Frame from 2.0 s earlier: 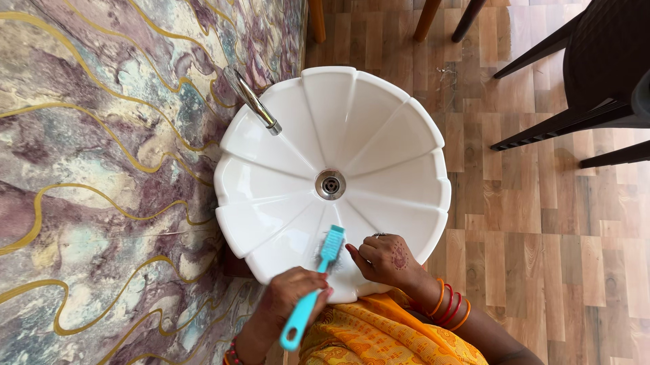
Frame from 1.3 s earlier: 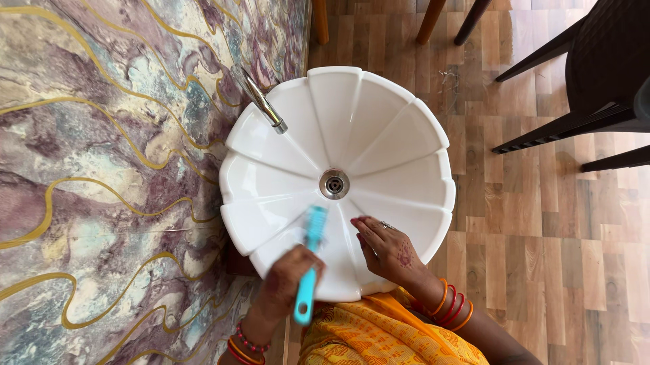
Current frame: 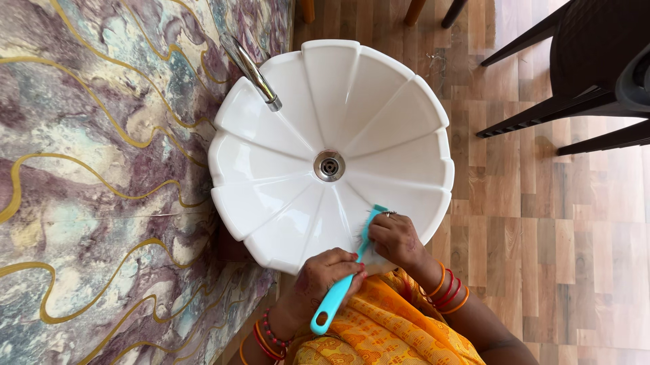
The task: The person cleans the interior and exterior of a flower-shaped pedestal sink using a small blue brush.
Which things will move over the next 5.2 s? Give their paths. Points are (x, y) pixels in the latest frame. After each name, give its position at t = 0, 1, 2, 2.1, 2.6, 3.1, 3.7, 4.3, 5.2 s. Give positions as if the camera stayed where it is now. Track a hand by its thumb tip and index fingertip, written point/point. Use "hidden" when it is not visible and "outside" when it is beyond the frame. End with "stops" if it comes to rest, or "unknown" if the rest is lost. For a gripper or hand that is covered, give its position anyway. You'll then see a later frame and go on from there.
small blue scrub brush: (351, 266) (298, 242) (293, 220) (295, 230) (335, 277) (290, 236) (280, 219) (251, 168) (324, 162)
left hand: (358, 271)/(355, 266) (313, 250)/(307, 245) (306, 248)/(301, 232) (310, 237)/(304, 232) (334, 278)/(333, 270) (294, 246)/(294, 235) (274, 223)/(278, 216) (257, 181)/(261, 174) (334, 168)/(326, 166)
right hand: (376, 226)/(366, 217) (379, 219)/(377, 212) (366, 219)/(378, 236) (363, 224)/(375, 240) (363, 236)/(383, 249) (359, 246)/(384, 258) (355, 244)/(373, 258) (351, 247)/(371, 259) (346, 217)/(344, 180)

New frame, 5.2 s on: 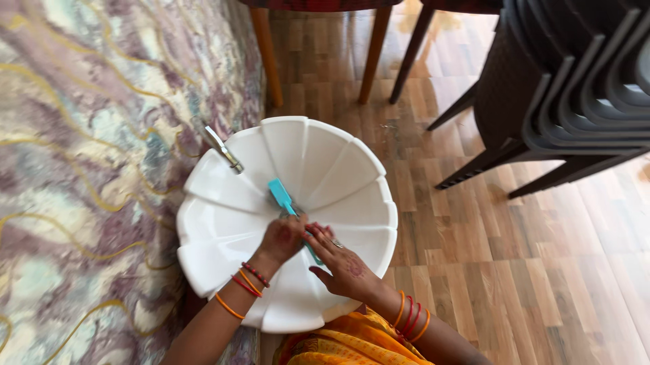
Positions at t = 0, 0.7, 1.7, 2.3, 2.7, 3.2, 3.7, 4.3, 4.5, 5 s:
small blue scrub brush: (296, 218) (313, 222) (312, 198) (329, 271) (276, 283) (278, 300) (296, 294) (324, 300) (297, 284) (327, 306)
left hand: (306, 223)/(298, 222) (324, 222)/(313, 219) (330, 208)/(318, 202) (340, 281)/(338, 267) (294, 294)/(290, 286) (297, 312)/(290, 302) (317, 309)/(303, 294) (334, 313)/(325, 301) (321, 297)/(308, 286) (346, 314)/(330, 306)
right hand: (312, 267)/(307, 232) (325, 264)/(311, 252) (320, 258)/(317, 244) (338, 298)/(366, 291) (327, 261)/(354, 274) (343, 254)/(334, 257) (343, 244)/(334, 239) (368, 254)/(360, 256) (367, 257)/(360, 259) (358, 247)/(349, 248)

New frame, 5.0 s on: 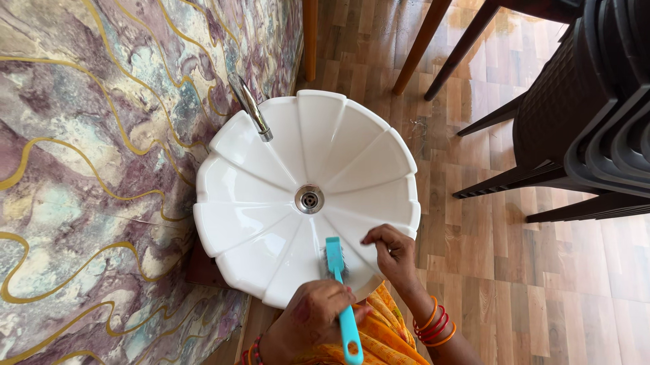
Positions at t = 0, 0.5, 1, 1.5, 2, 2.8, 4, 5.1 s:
small blue scrub brush: (342, 297) (320, 268) (335, 291) (328, 281) (323, 260) (319, 268) (337, 278) (337, 268)
left hand: (361, 307)/(346, 297) (350, 286)/(332, 282) (355, 300)/(341, 286) (348, 292)/(340, 280) (345, 280)/(337, 259) (338, 289)/(329, 268) (355, 293)/(340, 275) (359, 285)/(346, 270)
right hand: (378, 240)/(368, 240) (380, 234)/(378, 258) (365, 237)/(362, 235) (374, 298)/(358, 272) (350, 285)/(344, 269) (332, 299)/(341, 274) (390, 266)/(383, 266) (394, 225)/(393, 256)

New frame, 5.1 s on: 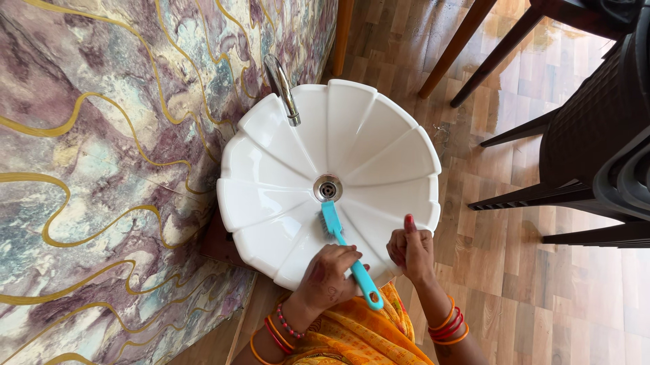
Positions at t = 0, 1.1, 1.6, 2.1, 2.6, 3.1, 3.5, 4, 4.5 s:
small blue scrub brush: (348, 254) (325, 255) (306, 257) (300, 246) (290, 254) (298, 262) (296, 259) stops
left hand: (369, 274)/(358, 258) (347, 268)/(335, 257) (335, 261)/(321, 264) (320, 260)/(317, 254) (312, 264)/(305, 260) (317, 272)/(310, 267) (321, 268)/(313, 265) stops
right hand: (410, 218)/(405, 249) (399, 230)/(405, 259) (388, 232)/(392, 261) (384, 233)/(392, 260) (390, 231)/(380, 220) (395, 250)/(388, 253) (384, 235)/(375, 232) (394, 257)/(387, 255) (388, 251)/(379, 256)

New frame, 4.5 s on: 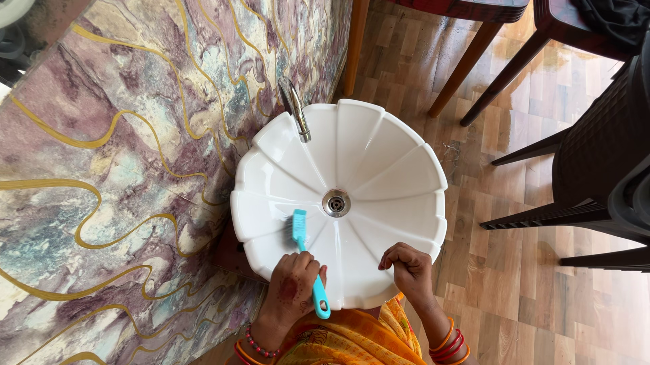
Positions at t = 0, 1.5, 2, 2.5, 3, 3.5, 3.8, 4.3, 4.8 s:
small blue scrub brush: (308, 263) (335, 268) (341, 267) (350, 266) (359, 287) (354, 289) (337, 268) (340, 275) (350, 278)
left hand: (335, 271)/(325, 268) (354, 277)/(343, 280) (363, 278)/(351, 281) (367, 276)/(355, 280) (373, 288)/(361, 287) (368, 291)/(353, 297) (357, 277)/(342, 282) (359, 283)/(345, 288) (367, 284)/(352, 288)
right hand: (400, 261)/(390, 265) (442, 217)/(434, 251) (405, 239)/(409, 230) (414, 233)/(423, 236) (404, 238)/(405, 237) (418, 246)/(423, 246) (419, 226)/(418, 248) (427, 209)/(425, 246) (435, 201)/(430, 234)

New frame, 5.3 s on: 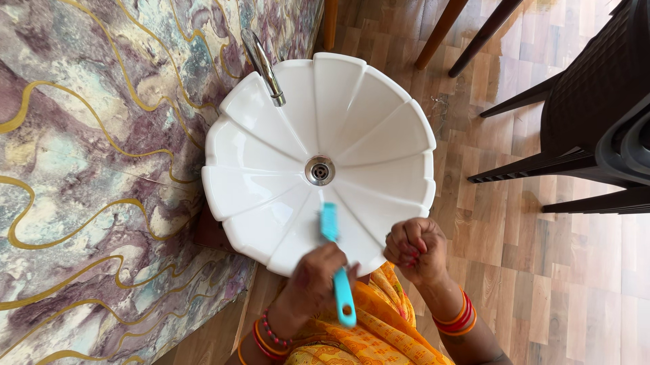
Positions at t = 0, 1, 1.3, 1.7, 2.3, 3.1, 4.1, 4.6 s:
small blue scrub brush: (336, 263) (328, 238) (326, 253) (323, 251) (328, 259) (342, 264) (339, 239) (339, 236)
left hand: (354, 266)/(337, 270) (349, 255)/(342, 243) (342, 254)/(333, 255) (342, 253)/(332, 252) (347, 262)/(338, 257) (360, 264)/(348, 268) (359, 248)/(354, 246) (357, 240)/(350, 244)
right hand: (407, 241)/(426, 249) (378, 292)/(380, 264) (420, 192)/(418, 230) (408, 189)/(380, 206) (401, 179)/(409, 209) (379, 206)/(389, 205) (386, 207)/(397, 207) (386, 207)/(397, 207)

